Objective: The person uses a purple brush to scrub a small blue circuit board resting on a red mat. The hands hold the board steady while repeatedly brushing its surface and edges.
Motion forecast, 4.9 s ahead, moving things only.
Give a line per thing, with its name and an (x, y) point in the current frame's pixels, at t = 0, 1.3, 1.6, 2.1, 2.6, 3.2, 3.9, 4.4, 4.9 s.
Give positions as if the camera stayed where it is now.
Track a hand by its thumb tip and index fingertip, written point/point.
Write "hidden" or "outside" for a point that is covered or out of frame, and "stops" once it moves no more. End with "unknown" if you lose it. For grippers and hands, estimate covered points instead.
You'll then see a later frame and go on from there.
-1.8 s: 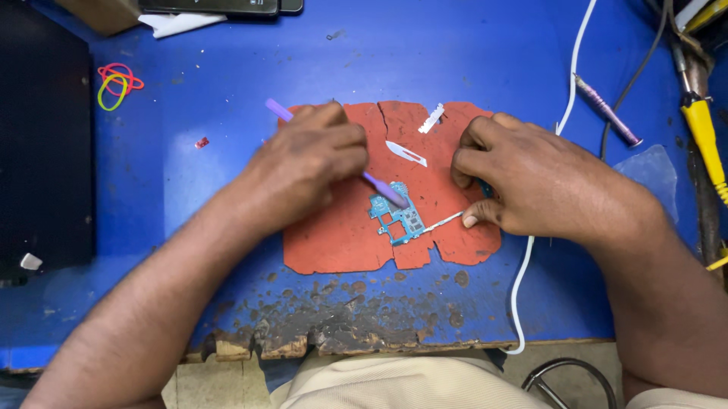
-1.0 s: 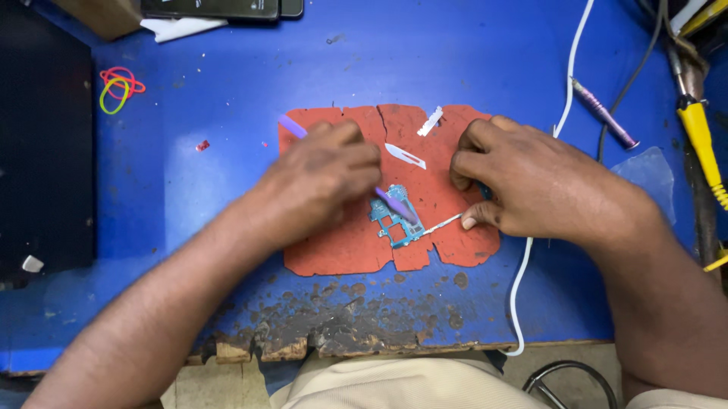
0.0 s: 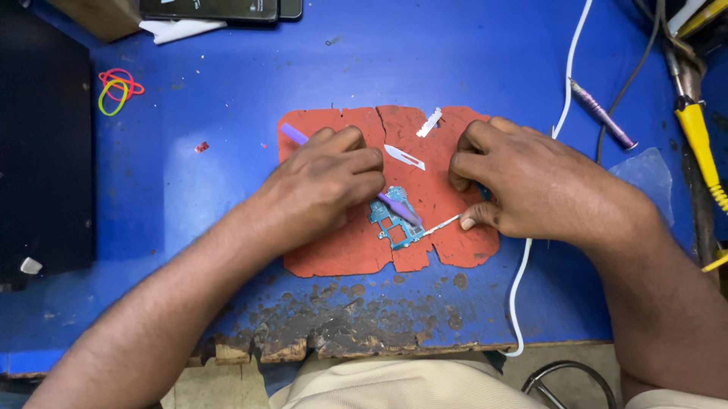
purple brush: (351, 175) (353, 176) (356, 181) (333, 153) (356, 181) (346, 167) (351, 174) (364, 188) (352, 175)
left hand: (349, 181)/(357, 183) (346, 185)/(360, 181) (351, 191)/(357, 189) (338, 182)/(357, 177) (354, 196)/(355, 194) (355, 190)/(367, 189) (360, 198)/(373, 195) (370, 208)/(379, 204) (359, 209)/(372, 200)

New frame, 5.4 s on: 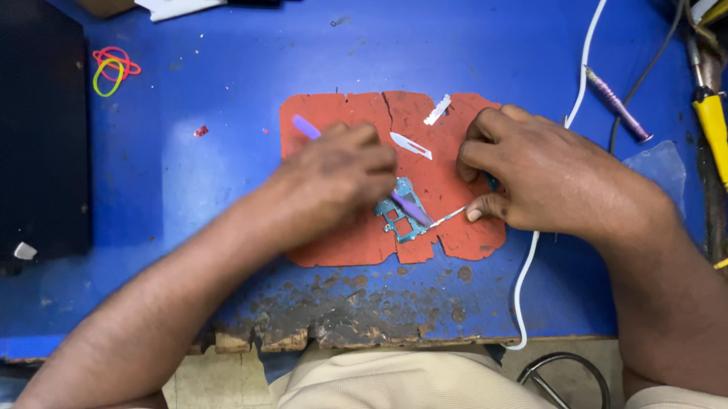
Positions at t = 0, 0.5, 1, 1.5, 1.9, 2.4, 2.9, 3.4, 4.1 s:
purple brush: (362, 170) (348, 155) (341, 157) (345, 162) (347, 161) (346, 153) (341, 149) (365, 179) (369, 184)
left hand: (372, 196)/(383, 187) (357, 184)/(375, 177) (340, 177)/(361, 174) (337, 178)/(358, 174) (338, 180)/(367, 172) (345, 179)/(368, 168) (347, 178)/(368, 171) (370, 194)/(377, 189) (365, 201)/(368, 199)

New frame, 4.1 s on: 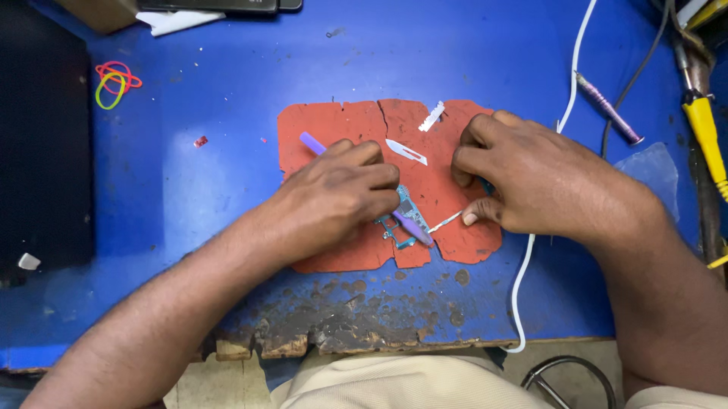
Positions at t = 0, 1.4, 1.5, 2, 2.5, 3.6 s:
purple brush: (366, 190) (364, 185) (346, 164) (350, 168) (345, 159) (336, 154)
left hand: (362, 206)/(365, 204) (367, 201)/(370, 197) (360, 194)/(370, 188) (360, 190)/(371, 185) (358, 181)/(369, 177) (340, 173)/(354, 172)

